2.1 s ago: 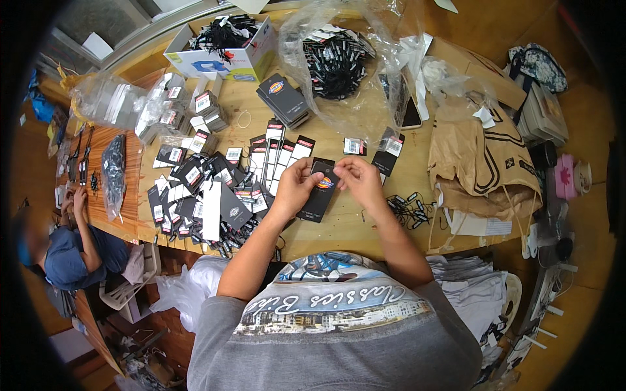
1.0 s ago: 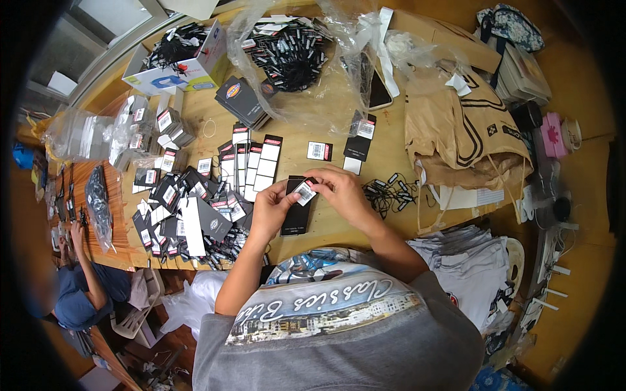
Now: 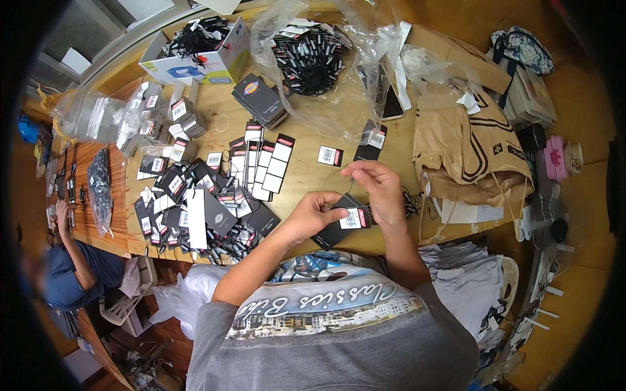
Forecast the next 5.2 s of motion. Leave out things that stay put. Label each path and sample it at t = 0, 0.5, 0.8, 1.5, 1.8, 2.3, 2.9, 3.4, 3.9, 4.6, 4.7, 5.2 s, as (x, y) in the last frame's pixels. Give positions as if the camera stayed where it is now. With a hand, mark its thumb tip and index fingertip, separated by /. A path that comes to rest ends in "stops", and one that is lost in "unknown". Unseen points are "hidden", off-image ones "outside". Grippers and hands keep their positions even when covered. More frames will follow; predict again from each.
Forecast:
black Dickies hang tag: (335, 228) (304, 227) (300, 207) (297, 198) (294, 191) (306, 195) (308, 192) (314, 190) (317, 176) (311, 196) (312, 201) (306, 195)
small barcode tag: (353, 218) (319, 212) (295, 181) (308, 178) (310, 180) (315, 190) (313, 199) (310, 199) (307, 199) (301, 208) (300, 210) hidden
black string with plastic seal: (352, 184) (370, 174) (362, 175) (334, 187) (324, 191) (324, 193) (336, 195) (336, 197) (336, 201) (333, 203) (334, 201) (338, 196)
left hand: (347, 212)/(351, 209) (313, 209)/(315, 202) (287, 179)/(297, 172) (299, 183)/(294, 170) (302, 186)/(303, 171) (305, 201)/(317, 185) (296, 195)/(296, 178) (298, 207)/(310, 187) (294, 195)/(296, 180) (301, 200)/(307, 189) (301, 195)/(304, 186) (269, 189)/(266, 184)
right hand: (356, 172)/(351, 164) (438, 147)/(443, 134) (372, 173)/(369, 167) (325, 179)/(328, 176) (325, 180)/(329, 177) (326, 185)/(329, 182) (325, 190)/(331, 186) (326, 194)/(331, 187) (321, 196)/(327, 192) (320, 198)/(327, 193) (318, 198)/(324, 194) (330, 202)/(327, 194)

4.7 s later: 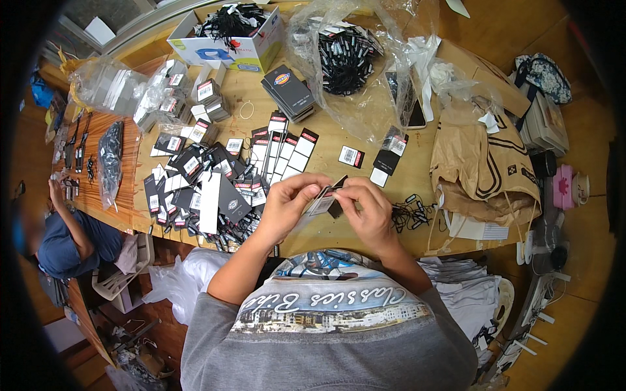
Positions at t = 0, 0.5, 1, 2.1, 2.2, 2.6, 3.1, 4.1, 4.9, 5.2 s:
black Dickies hang tag: (331, 198) (325, 191) (318, 210) hidden hidden (340, 231) (335, 227) (189, 181) stops
small barcode tag: (320, 205) hidden hidden hidden hidden (336, 220) (331, 212) (202, 177) stops
long black and white label tag: (299, 156) (299, 156) (299, 156) (299, 156) (299, 156) (299, 156) (299, 156) (307, 148) (271, 178) (272, 178)
small barcode tag: (351, 156) (351, 156) (351, 156) (351, 156) (351, 156) (351, 156) (351, 156) (348, 160) (344, 164) (342, 167)
black string with plastic seal: (355, 201) (359, 196) (355, 195) (346, 201) (346, 202) (336, 189) (332, 190) hidden hidden hidden
left hand: (324, 190)/(327, 182) (292, 180)/(290, 175) (326, 197)/(329, 186) (341, 203)/(336, 189) (342, 203)/(336, 184) (316, 187)/(351, 205) (334, 213)/(336, 205) (310, 150)/(303, 132) (271, 162)/(269, 159) (272, 162)/(271, 160)
right hand: (339, 196)/(346, 192) (349, 201)/(347, 193) (356, 200)/(355, 189) (353, 191)/(354, 196) (353, 192)/(354, 197) (337, 181)/(346, 181) (329, 185)/(337, 184) (352, 167)/(359, 155) (290, 101)/(302, 83) (293, 99)/(303, 87)

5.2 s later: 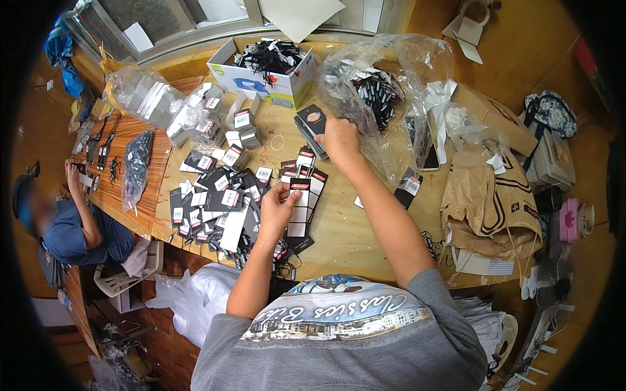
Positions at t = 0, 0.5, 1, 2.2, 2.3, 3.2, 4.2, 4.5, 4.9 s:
long black and white label tag: (298, 207) (302, 209) (301, 204) (344, 240) (339, 236) hidden (334, 213) stops
black Dickies hang tag: (314, 123) (312, 124) (309, 191) (355, 243) (348, 243) (359, 257) (340, 221) (341, 217) (349, 220)
small barcode tag: (359, 202) (359, 202) (359, 202) (368, 235) (361, 234) (371, 253) (357, 217) stops
black string with plastic seal: hidden hidden hidden hidden hidden (394, 223) (376, 226) (372, 226) (370, 228)
left hand: (298, 192)/(297, 191) (302, 193)/(301, 193) (283, 182)/(291, 180) (358, 230)/(354, 230) (352, 229)/(350, 227) (370, 252)/(374, 248) (349, 216)/(344, 208) (351, 217)/(347, 208) (352, 222)/(353, 213)
right hand: (321, 136)/(331, 126) (313, 140)/(327, 124) (316, 215)/(322, 192) (375, 228)/(376, 222) (404, 230)/(404, 226) (420, 208)/(413, 209) (364, 218)/(370, 217) stops

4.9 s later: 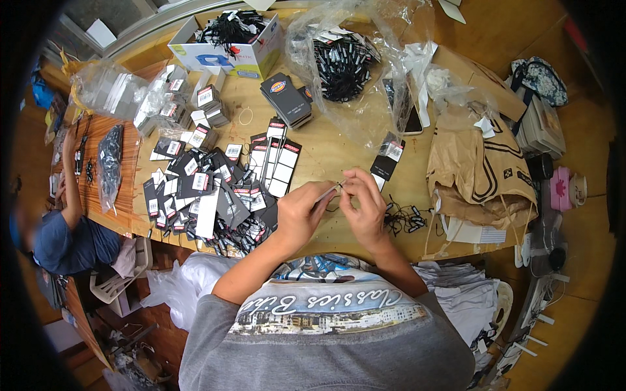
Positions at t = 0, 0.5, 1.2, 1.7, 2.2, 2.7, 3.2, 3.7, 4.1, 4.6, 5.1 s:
long black and white label tag: (309, 186) (306, 183) (318, 198) (327, 192) (316, 209) (318, 222) (310, 239) (324, 209) (329, 206) hidden hidden
black Dickies hang tag: (325, 194) (321, 200) (330, 196) (333, 192) (322, 202) (319, 217) (314, 234) (334, 201) (335, 208) hidden hidden
black string with plastic seal: (350, 200) (358, 200) (354, 201) (345, 199) (336, 198) (327, 197) (333, 209) (349, 200) (358, 201) (353, 200) (348, 208)
left hand: (330, 194)/(330, 184) (318, 196)/(317, 178) (323, 194)/(327, 182) (322, 198)/(327, 183) (317, 198)/(322, 189) (314, 192)/(312, 192) (326, 206)/(323, 206) (303, 183)/(305, 188) (324, 193)/(327, 189) (338, 201)/(341, 192) (338, 208)/(334, 187)
right hand: (345, 190)/(349, 189) (347, 189)/(352, 185) (341, 192)/(349, 190) (340, 195)/(348, 195) (335, 200)/(338, 196) (333, 206)/(335, 201) (338, 214)/(336, 205) (352, 207)/(349, 198) (363, 202)/(361, 193) (360, 203)/(358, 194) (355, 208)/(352, 202)

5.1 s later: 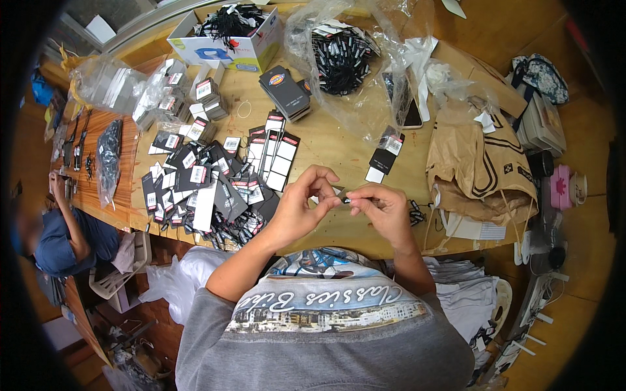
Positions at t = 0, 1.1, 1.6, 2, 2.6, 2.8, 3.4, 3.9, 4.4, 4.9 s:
long black and white label tag: hidden (296, 220) (160, 206) (168, 192) (178, 174) stops
black Dickies hang tag with barcode tag: (386, 151) (386, 151) (385, 153) (372, 159) (378, 196) (351, 203) (334, 203) (353, 215) (323, 207) (325, 214)
long black and white label tag: (375, 175) (375, 175) (375, 175) (362, 186) (343, 192) (339, 199) (328, 182) hidden hidden hidden
black string with plastic seal: (346, 200) (324, 240) (144, 188) hidden hidden hidden hidden hidden hidden hidden
black string with plastic seal: hidden hidden hidden hidden hidden hidden hidden (379, 195) (345, 178) (370, 179)
left hand: (337, 201)/(333, 179) (317, 243)/(320, 246) (148, 177)/(158, 176) (226, 141)/(228, 131) (336, 183)/(340, 160) (332, 180)/(339, 166) (328, 186)/(331, 183) (356, 200)/(360, 199) (327, 189)/(329, 187) (330, 193)/(331, 191)
right hand: (354, 201)/(350, 195) (351, 204)/(346, 201) (382, 156)/(402, 131) (365, 159)/(382, 129) (368, 193)/(383, 169) (346, 204)/(360, 181) (373, 194)/(380, 182) (372, 196)/(375, 188) (407, 177)/(406, 174) (440, 165)/(436, 161)

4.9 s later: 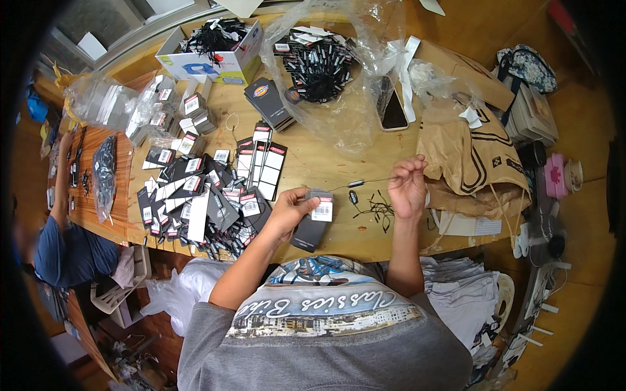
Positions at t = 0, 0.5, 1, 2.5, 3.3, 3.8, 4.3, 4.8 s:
black Dickies hang tag with barcode tag: (313, 220) (305, 205) (298, 200) (319, 197) (319, 195) (323, 186) (306, 213) (302, 206)
long black and white label tag: hidden (299, 178) (296, 182) (311, 197) (315, 194) (321, 200) (308, 217) (299, 212)
black string with plastic seal: (356, 183) (347, 192) (346, 196) (345, 208) (345, 206) (334, 202) (324, 199) (339, 195)
left hand: (318, 199)/(319, 197) (313, 186)/(308, 179) (314, 190)/(304, 182) (314, 204)/(312, 189) (311, 199)/(310, 191) (316, 207)/(320, 198) (315, 197)/(314, 195) (284, 181)/(287, 180)
right hand: (425, 164)/(421, 160) (338, 190)/(334, 180) (331, 194)/(333, 186) (330, 197)/(338, 195) (326, 200)/(336, 197) (330, 199)/(335, 195) (322, 201)/(325, 199) (344, 195)/(346, 188)

